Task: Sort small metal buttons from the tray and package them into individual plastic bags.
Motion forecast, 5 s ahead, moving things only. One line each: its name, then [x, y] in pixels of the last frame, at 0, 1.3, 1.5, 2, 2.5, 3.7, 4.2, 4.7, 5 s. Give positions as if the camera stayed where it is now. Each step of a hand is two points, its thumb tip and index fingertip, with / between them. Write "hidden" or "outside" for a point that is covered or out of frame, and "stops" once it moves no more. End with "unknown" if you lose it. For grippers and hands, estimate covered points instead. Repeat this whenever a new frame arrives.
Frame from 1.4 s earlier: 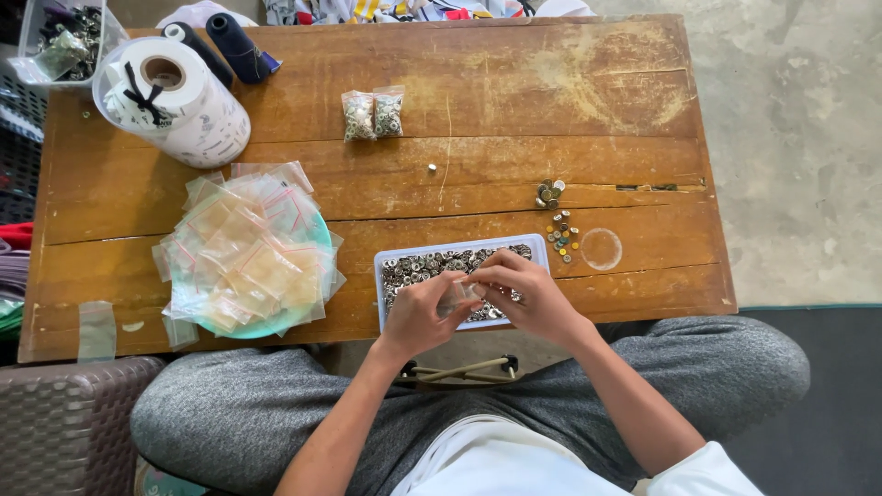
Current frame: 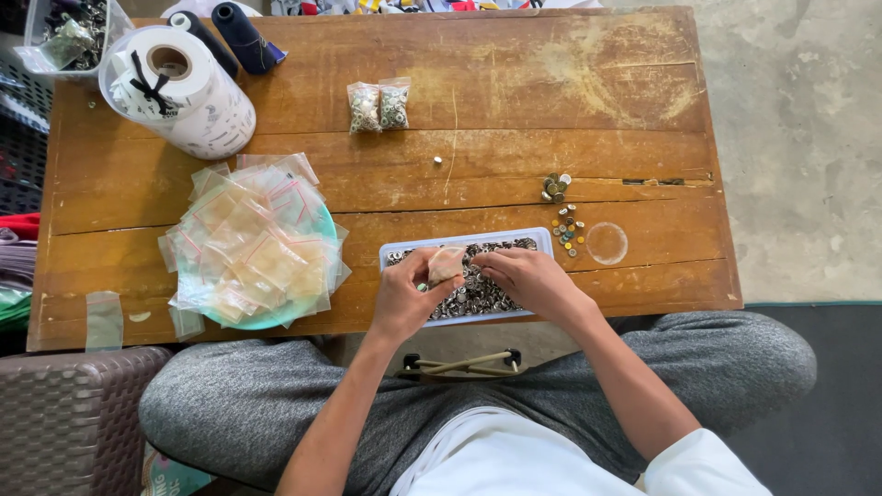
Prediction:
small clear zip bag: [445, 265] [428, 270] [442, 277] [461, 283] [465, 279] [448, 279] [448, 276] [457, 276] [463, 281]
left hand: [462, 282]/[449, 257] [455, 272]/[443, 259] [468, 281]/[452, 266] [481, 291]/[465, 275] [476, 299]/[469, 278] [473, 294]/[464, 255] [467, 284]/[461, 262] [469, 284]/[471, 263] [476, 289]/[473, 265]

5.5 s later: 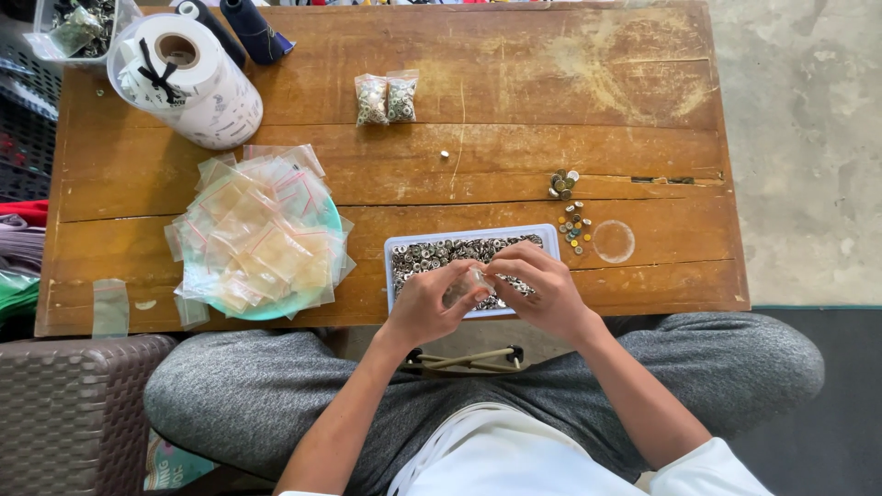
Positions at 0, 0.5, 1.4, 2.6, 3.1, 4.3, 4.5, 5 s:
small clear zip bag: [470, 284] [462, 261] [446, 266] [467, 282] [460, 278] [467, 286] [469, 286] [461, 272]
left hand: [485, 293]/[485, 268] [470, 289]/[459, 263] [477, 281]/[457, 260] [489, 296]/[477, 264] [487, 291]/[473, 268] [492, 300]/[482, 270] [486, 291]/[480, 271] [481, 279]/[471, 273]
right hand: [492, 273]/[485, 274] [493, 283]/[486, 254] [495, 274]/[493, 272] [495, 270]/[478, 264] [496, 288]/[494, 271] [485, 277]/[475, 273] [488, 272]/[475, 267] [574, 238]/[561, 231]

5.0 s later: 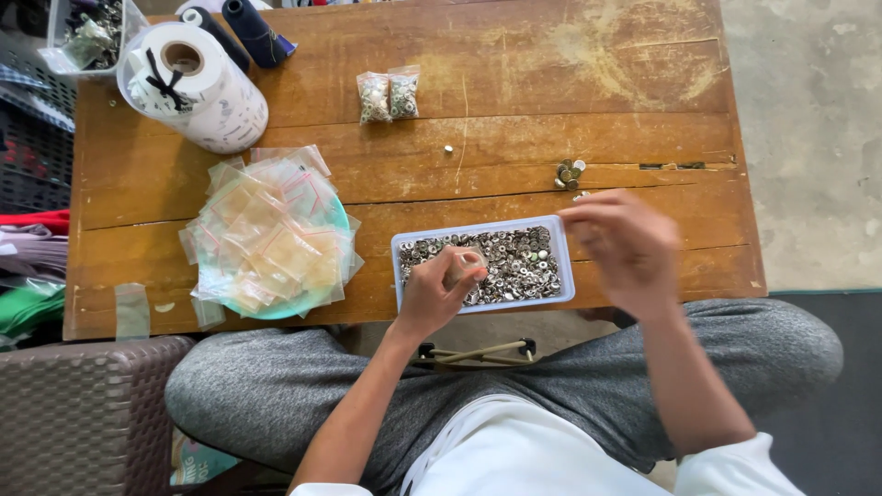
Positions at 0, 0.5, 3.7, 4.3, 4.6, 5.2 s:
right hand: [576, 228]/[562, 221] [777, 197]/[755, 180] unknown

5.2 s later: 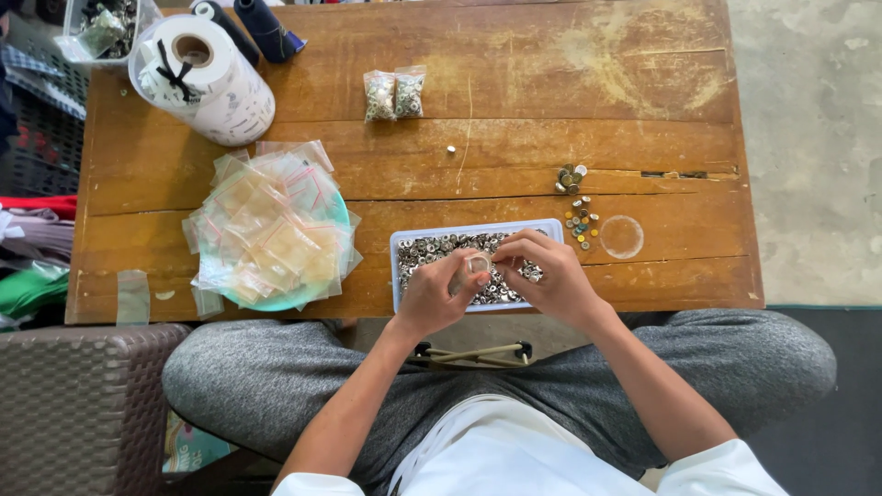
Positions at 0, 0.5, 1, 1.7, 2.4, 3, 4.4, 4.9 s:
right hand: [499, 271]/[492, 262] [511, 258]/[501, 249] [501, 279]/[504, 283] [501, 270]/[491, 264] [494, 283]/[490, 256] [501, 275]/[502, 275] [506, 282]/[508, 274] [505, 283]/[504, 278]

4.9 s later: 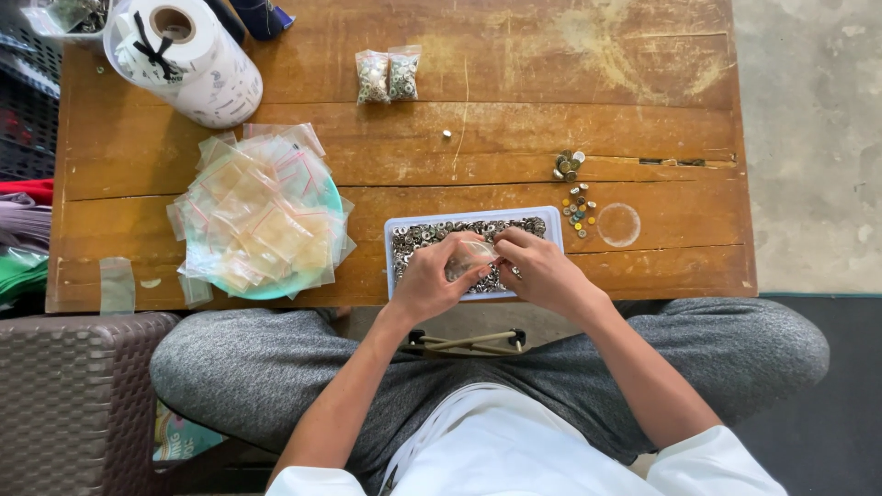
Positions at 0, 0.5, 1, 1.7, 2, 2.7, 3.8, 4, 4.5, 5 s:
left hand: [490, 272]/[482, 243] [491, 271]/[485, 241] [489, 274]/[483, 246] [490, 272]/[482, 248] [490, 270]/[482, 256] [487, 273]/[484, 262] [487, 270]/[479, 251] [490, 278]/[484, 260] [490, 279]/[484, 260] [489, 279]/[478, 244]
right hand: [502, 267]/[501, 262] [498, 271]/[505, 264] [499, 270]/[504, 267] [496, 271]/[497, 262] [495, 265]/[494, 255] [491, 263]/[489, 259] [500, 254]/[499, 242] [490, 263]/[492, 251] [484, 267]/[480, 258] [508, 240]/[500, 223]

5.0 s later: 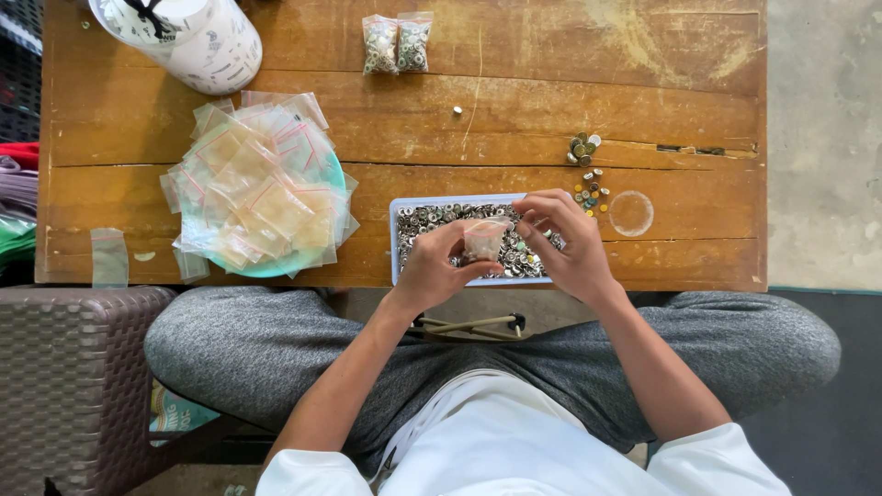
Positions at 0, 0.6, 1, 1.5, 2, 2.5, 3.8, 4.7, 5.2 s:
small clear zip bag: [484, 238] [477, 236] [470, 243] [470, 246] [471, 246] [470, 246] [472, 257] [478, 257] [480, 261]
left hand: [497, 265]/[487, 229] [494, 256]/[483, 229] [495, 258]/[482, 221] [494, 258]/[483, 223] [493, 258]/[484, 223] [493, 256]/[484, 222] [491, 255]/[493, 243] stops
right hand: [519, 225]/[512, 207] [499, 260]/[501, 252] [501, 254]/[499, 247] [507, 250]/[503, 248] [513, 242]/[502, 238] [499, 252]/[494, 232] [495, 250]/[493, 243] [494, 247]/[498, 240] [494, 253]/[500, 240]

